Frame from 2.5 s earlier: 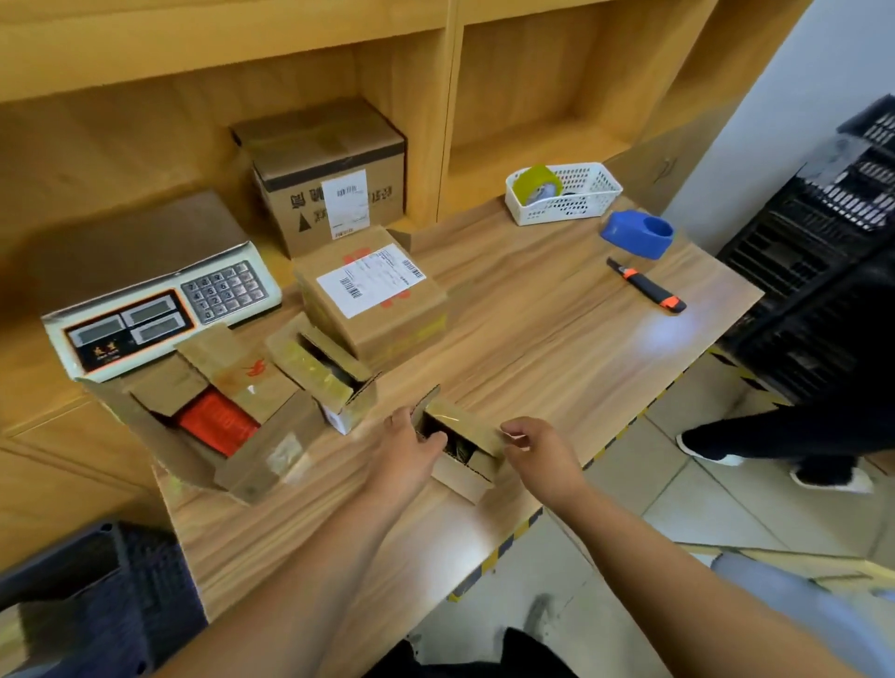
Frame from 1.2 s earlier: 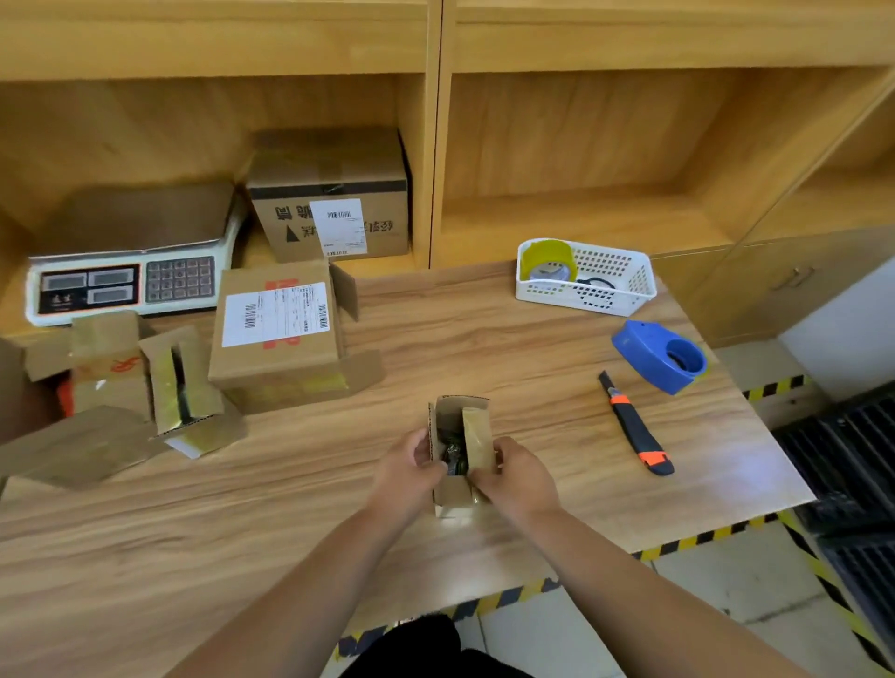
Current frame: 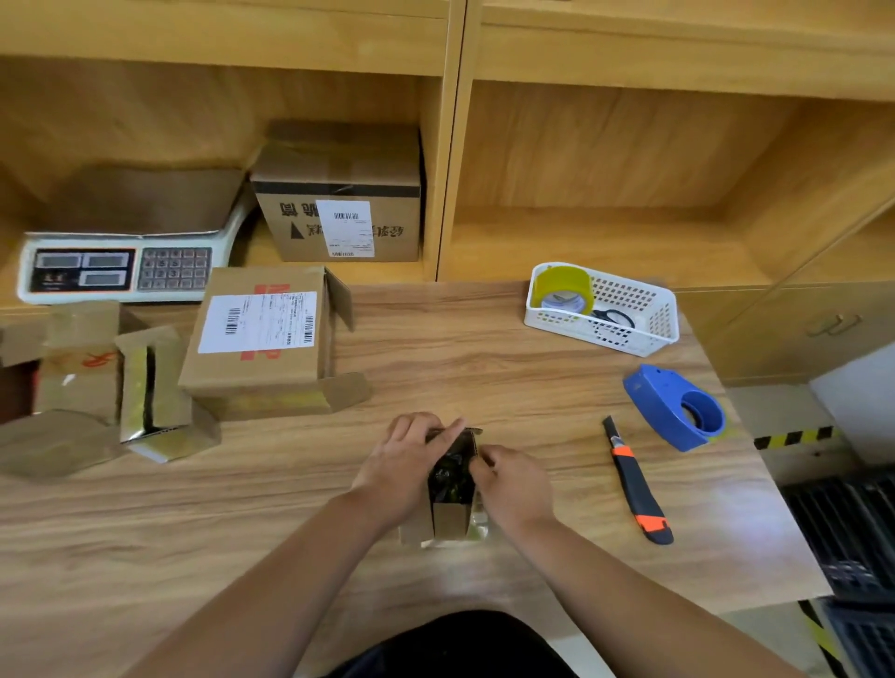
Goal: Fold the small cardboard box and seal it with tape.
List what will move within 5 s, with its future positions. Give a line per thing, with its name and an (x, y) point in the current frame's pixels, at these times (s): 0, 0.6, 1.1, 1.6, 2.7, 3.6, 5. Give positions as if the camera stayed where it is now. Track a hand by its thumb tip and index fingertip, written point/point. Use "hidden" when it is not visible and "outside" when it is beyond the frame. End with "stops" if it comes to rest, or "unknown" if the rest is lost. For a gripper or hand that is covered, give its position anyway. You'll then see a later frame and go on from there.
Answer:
small cardboard box: (449, 486) (443, 509) (450, 502) (451, 507) (453, 510) (467, 499) (485, 450)
left hand: (414, 467)/(463, 407) (442, 438)/(452, 439) (437, 446)/(447, 452) (442, 471)/(446, 468) (410, 510)/(393, 440) (465, 476)/(432, 435) (488, 470)/(463, 400)
right hand: (476, 459)/(480, 484) (445, 449)/(476, 454) (469, 443)/(475, 461) (465, 442)/(473, 459) (462, 460)/(462, 469) (479, 460)/(474, 464) (645, 404)/(640, 393)

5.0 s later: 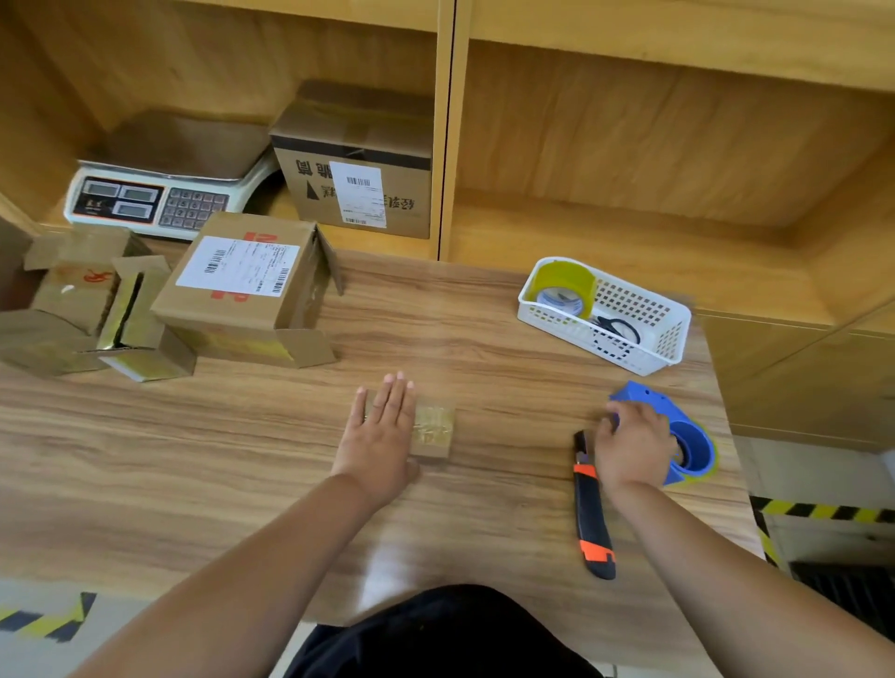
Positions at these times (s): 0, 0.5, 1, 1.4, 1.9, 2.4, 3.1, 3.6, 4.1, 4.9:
small cardboard box: (415, 432) (415, 429) (413, 431) (406, 437) (383, 440) stops
blue tape dispenser: (667, 431) (661, 424) (643, 417) (515, 414) (428, 408) (409, 415) (442, 419) (413, 416) stops
left hand: (421, 455)/(403, 376) (419, 453)/(406, 375) (413, 455)/(405, 378) (422, 427)/(396, 357) (388, 382)/(396, 353) (364, 375)/(358, 385) (331, 392)/(326, 402) (328, 401)/(321, 413) (328, 405)/(320, 415) (340, 408)/(344, 418)
right hand: (611, 423)/(611, 411) (629, 441)/(673, 434) (637, 442)/(660, 432) (533, 451)/(536, 432) (463, 446)/(460, 420) (461, 441)/(441, 416) (460, 400)/(477, 404) (419, 390)/(451, 396) stops

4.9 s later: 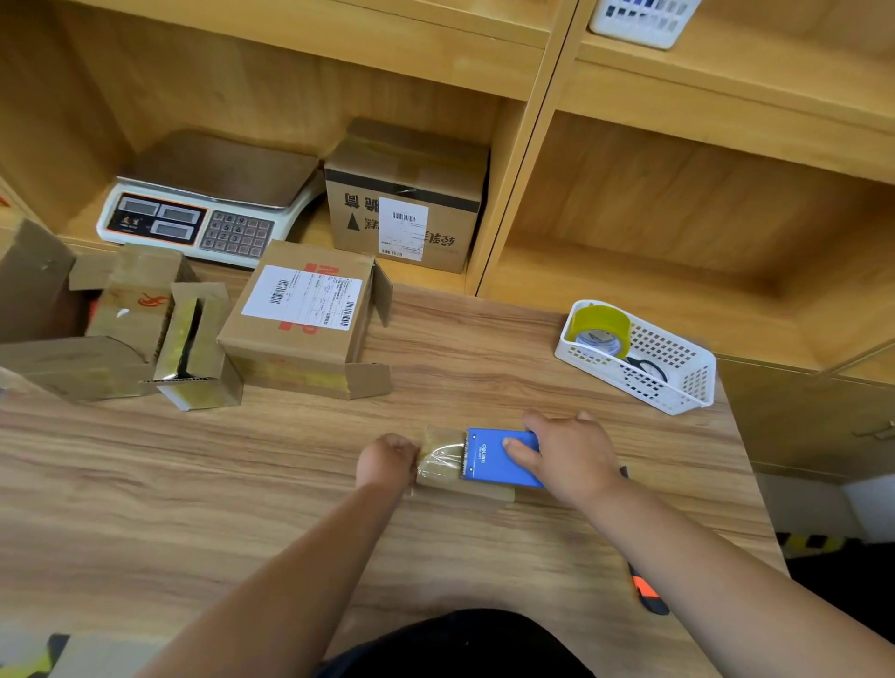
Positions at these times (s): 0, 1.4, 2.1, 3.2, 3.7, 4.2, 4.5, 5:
small cardboard box: (461, 471) (468, 469) (474, 470) (465, 465) (477, 461) (438, 479) stops
blue tape dispenser: (510, 457) (525, 455) (589, 479) (571, 484) (541, 455) (486, 461) (484, 463) (532, 474)
left hand: (409, 444)/(416, 454) (461, 498)/(465, 421) (463, 498)/(467, 418) (504, 502)/(505, 437) (464, 495)/(463, 403) (426, 513)/(414, 420) (441, 508)/(434, 429) (438, 511)/(443, 430)
right hand: (508, 431)/(532, 432) (527, 432)/(550, 439) (585, 460)/(613, 476) (565, 461)/(590, 470) (551, 507)/(553, 417) (499, 499)/(491, 437) (498, 501)/(489, 442) (546, 512)/(533, 456)

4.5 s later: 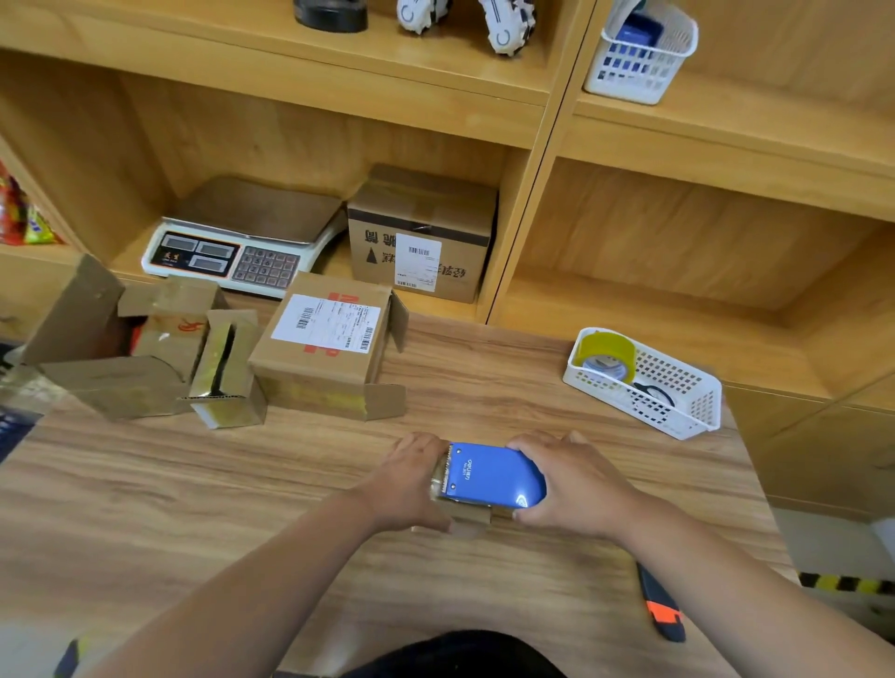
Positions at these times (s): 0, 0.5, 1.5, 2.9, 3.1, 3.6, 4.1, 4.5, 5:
small cardboard box: (453, 498) (455, 493) (462, 494) (463, 515) (467, 515) (472, 507) (472, 509) (474, 511) (472, 502)
blue tape dispenser: (495, 475) (540, 486) (543, 506) (497, 490) (501, 490) (604, 519) (589, 537) (564, 536) (572, 530)
left hand: (454, 522)/(447, 446) (452, 525)/(456, 447) (457, 522)/(459, 442) (449, 533)/(453, 453) (447, 534)/(452, 454) (449, 538)/(457, 459) (451, 538)/(457, 455) (453, 540)/(457, 456) (509, 545)/(516, 482)
right hand: (509, 511)/(499, 455) (555, 522)/(541, 469) (556, 534)/(547, 483) (514, 519)/(507, 474) (515, 522)/(511, 475) (623, 558)/(605, 500) (606, 566)/(590, 513) (581, 561)/(567, 501) (590, 559)/(581, 503)

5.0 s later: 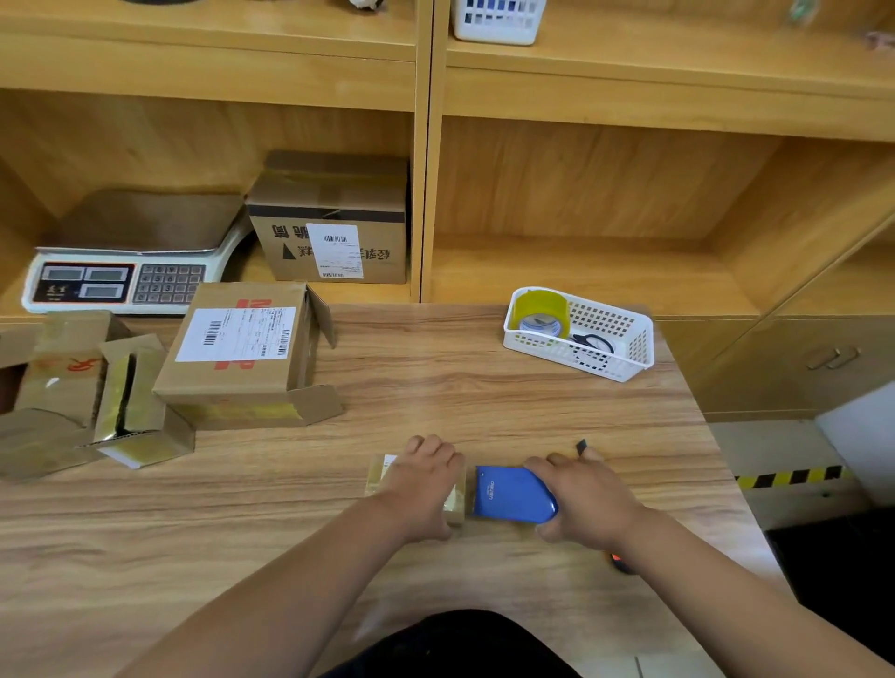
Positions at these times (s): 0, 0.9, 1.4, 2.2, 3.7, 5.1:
small cardboard box: (417, 488) (420, 487) (424, 486) (432, 482) (429, 479) (423, 449)
blue tape dispenser: (516, 495) (458, 458) (482, 468) (536, 489) (581, 496) (513, 426)
left hand: (458, 522)/(459, 459) (419, 512)/(411, 420) (422, 518)/(423, 436) (426, 520)/(427, 437) (486, 457)/(481, 452) (460, 404)/(450, 398)
right hand: (535, 520)/(522, 466) (478, 489)/(468, 440) (501, 506)/(486, 452) (554, 520)/(542, 472) (604, 533)/(581, 474) (525, 445)/(522, 409)

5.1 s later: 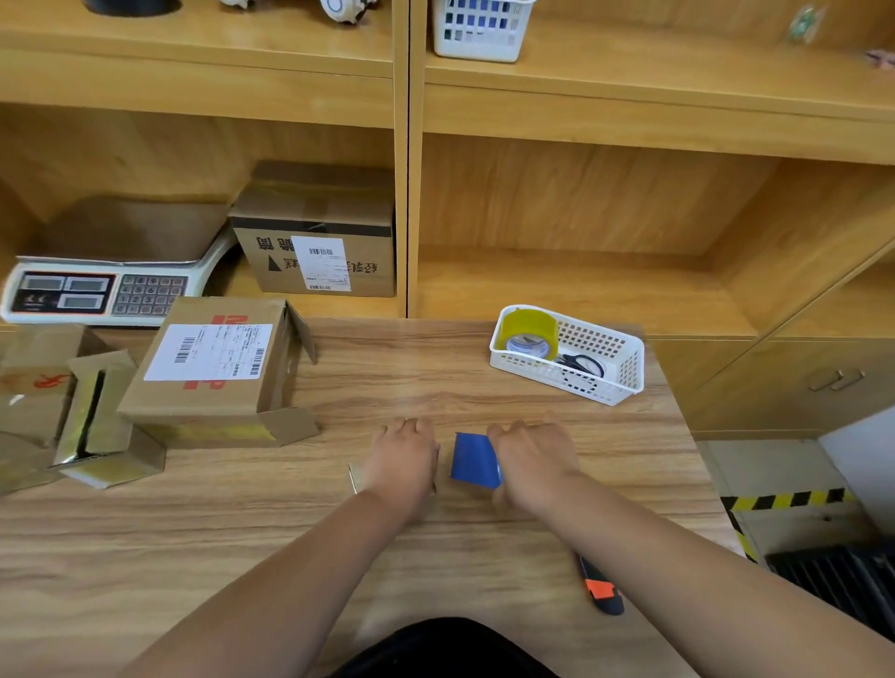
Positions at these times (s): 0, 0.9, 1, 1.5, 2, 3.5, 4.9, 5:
small cardboard box: (393, 479) (388, 469) (388, 469) (373, 492) (347, 516) (360, 515) (340, 507) (340, 508)
blue tape dispenser: (487, 460) (472, 454) (471, 454) (503, 428) (503, 435) (501, 448) stops
left hand: (434, 433)/(425, 426) (430, 423)/(423, 418) (429, 421)/(422, 416) (420, 453)/(414, 453) (391, 469)/(390, 471) (368, 461)/(359, 471) (352, 519)/(326, 465) (349, 512)/(327, 469)
right hand: (500, 479)/(498, 440) (477, 479)/(487, 434) (474, 480)/(484, 435) (503, 436)/(521, 410) (489, 465)/(494, 448) (399, 495)/(401, 502) (346, 485)/(356, 473) (346, 477)/(355, 477)

